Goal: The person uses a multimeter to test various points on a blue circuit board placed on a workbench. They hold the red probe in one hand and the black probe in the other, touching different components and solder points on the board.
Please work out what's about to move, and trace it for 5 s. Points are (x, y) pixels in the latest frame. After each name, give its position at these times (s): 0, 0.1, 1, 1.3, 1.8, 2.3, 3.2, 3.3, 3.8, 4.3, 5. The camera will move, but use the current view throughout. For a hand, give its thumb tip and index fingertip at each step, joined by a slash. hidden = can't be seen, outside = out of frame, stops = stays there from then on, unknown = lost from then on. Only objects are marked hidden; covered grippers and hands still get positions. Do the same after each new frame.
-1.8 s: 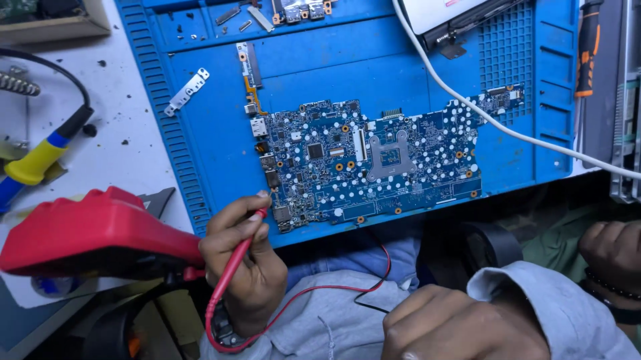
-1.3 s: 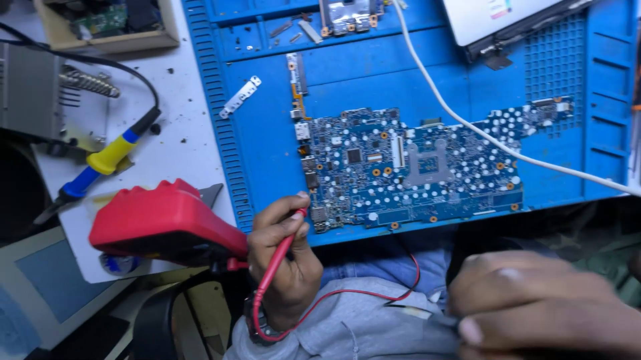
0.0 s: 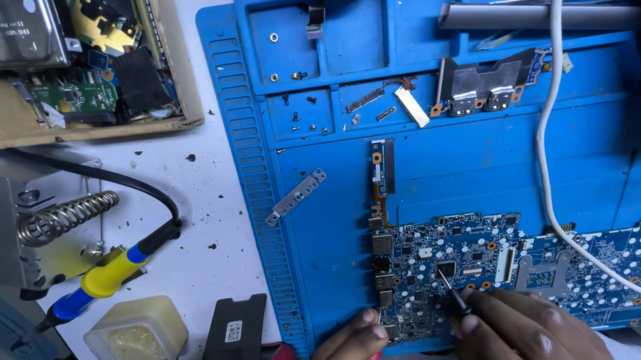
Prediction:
black multimeter probe: (463, 305) (461, 303) (467, 315) (533, 310) (562, 318) (549, 319) stops
left hand: (391, 358)/(384, 331) (393, 356)/(385, 332) (388, 354)/(383, 332) (388, 358)/(383, 332) (375, 352)/(379, 325) outside/(391, 333) outside/(387, 330) (387, 357)/(386, 330) (375, 354)/(384, 328) (387, 358)/(386, 330) (373, 356)/(383, 328)
right hand: (464, 336)/(461, 317) (467, 346)/(466, 310) (477, 342)/(473, 312) (533, 339)/(531, 307) (489, 305)/(486, 273) (490, 315)/(474, 266) (486, 312)/(470, 270) (482, 309)/(474, 271) (489, 316)/(472, 270) stops

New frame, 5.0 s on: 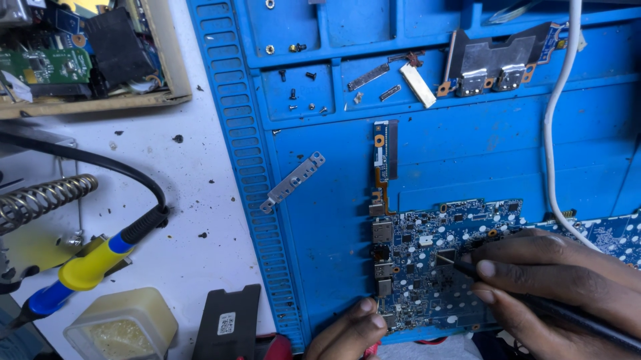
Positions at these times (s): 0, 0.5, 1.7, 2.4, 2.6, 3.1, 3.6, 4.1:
black multimeter probe: (554, 309) (555, 308) (558, 308) (557, 307) (558, 306) (580, 310) (576, 299) (576, 300)
left hand: (370, 346)/(381, 319) (372, 346)/(381, 320) (377, 351)/(382, 320) (375, 350)/(382, 321) (375, 348)/(381, 319) (378, 347)/(380, 319) (385, 342)/(381, 321) (385, 342)/(381, 321)
right hand: (494, 308)/(475, 260) (496, 307)/(477, 262) (492, 300)/(480, 261) (493, 303)/(480, 259) (495, 302)/(479, 260) (528, 297)/(523, 265) (502, 286)/(502, 254) (504, 285)/(501, 254)

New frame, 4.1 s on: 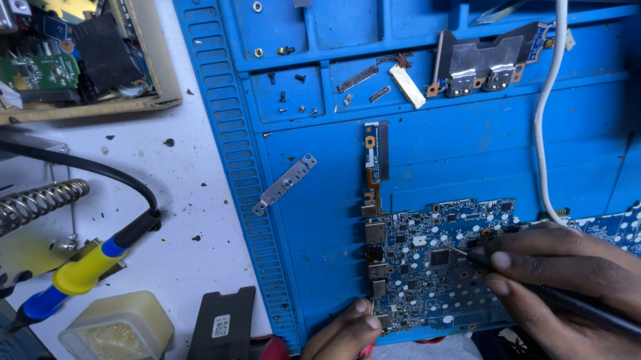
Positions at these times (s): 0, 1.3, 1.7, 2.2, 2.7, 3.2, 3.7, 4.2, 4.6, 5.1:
red multimeter probe: (366, 352) outside outside outside outside outside outside outside outside outside
black multimeter probe: (566, 297) outside outside outside outside outside (539, 354) (542, 352) outside (562, 353)
left hand: (380, 341)/(376, 320) outside outside outside outside outside outside outside outside outside
right hand: (496, 283)/(492, 253) (474, 346)/(475, 326) (466, 343)/(464, 325) (468, 347)/(466, 327) (472, 345)/(468, 325) (473, 344)/(468, 328) (474, 330)/(474, 310) (478, 328)/(480, 310) (516, 346)/(520, 327) (495, 333)/(494, 318)

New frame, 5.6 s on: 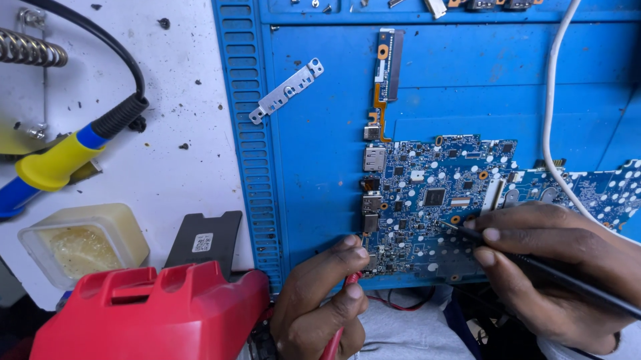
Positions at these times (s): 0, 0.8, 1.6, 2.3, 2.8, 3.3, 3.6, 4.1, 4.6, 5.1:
red multimeter probe: (339, 328) (340, 327) (339, 331) outside outside (340, 357) stops
black multimeter probe: (546, 269) (543, 267) (569, 312) outside (574, 317) (565, 315) stops
left hand: (365, 288)/(357, 281) (365, 288)/(357, 281) (363, 287)/(359, 280) (366, 324)/(362, 319) (367, 323)/(358, 317) (362, 320)/(359, 315) (362, 315)/(358, 311) stops
right hand: (484, 257)/(487, 237) (479, 253)/(486, 237) (501, 295)/(512, 268) (521, 339)/(536, 323) (490, 288)/(504, 284) (482, 288)/(495, 282) (482, 288)/(495, 282) (482, 291)/(493, 284) (480, 281)/(494, 279) (481, 282)/(496, 282)

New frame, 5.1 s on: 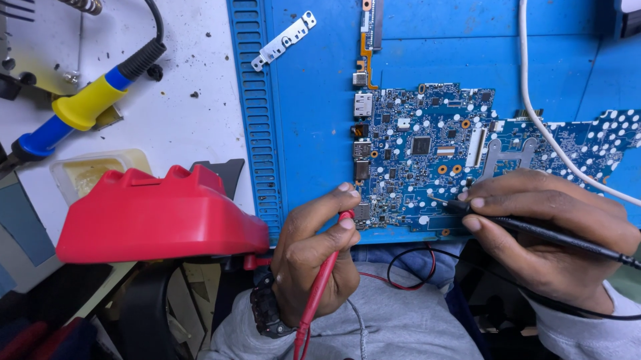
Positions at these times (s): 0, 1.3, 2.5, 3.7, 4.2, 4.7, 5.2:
red multimeter probe: (329, 262) (328, 261) (328, 262) (343, 354) (366, 341) (411, 335) (417, 323)
black multimeter probe: (533, 230) (534, 227) (541, 233) outside outside outside outside
left hand: (347, 231)/(345, 225) (347, 232)/(343, 224) (346, 231)/(345, 223) (386, 332)/(376, 318) (408, 318)/(392, 305) (453, 317)/(419, 297) (456, 297)/(430, 285)
right hand: (461, 213)/(474, 210) (465, 212)/(478, 207) (474, 216)/(484, 213) (599, 246)/(628, 243) outside outside outside

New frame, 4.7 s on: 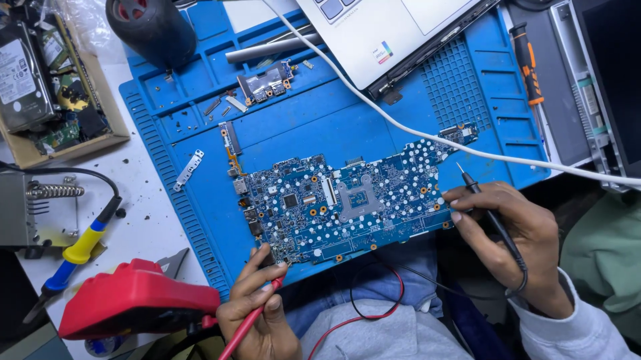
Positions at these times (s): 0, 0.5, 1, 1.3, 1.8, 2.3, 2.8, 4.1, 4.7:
red multimeter probe: (251, 317) (252, 308) (247, 309) (235, 307) (231, 302) (232, 291) (236, 287) (236, 288) (227, 305)
black multimeter probe: (495, 220) (489, 215) (486, 216) (438, 206) (436, 179) (452, 178) (428, 172) (427, 172) (441, 223)
left hand: (271, 299)/(266, 296) (272, 287)/(268, 286) (269, 288)/(265, 284) (255, 286)/(252, 283) (241, 275)/(236, 269) (243, 269)/(237, 263) (251, 265)/(241, 264) (248, 266)/(241, 267) (237, 275)/(237, 272)
right hand: (452, 212)/(455, 208) (446, 209)/(450, 203) (465, 216)/(446, 196) (404, 196)/(403, 166) (432, 187)/(423, 166) (450, 195)/(441, 170) (394, 168)/(395, 162) (389, 165)/(391, 163) (429, 225)/(423, 208)

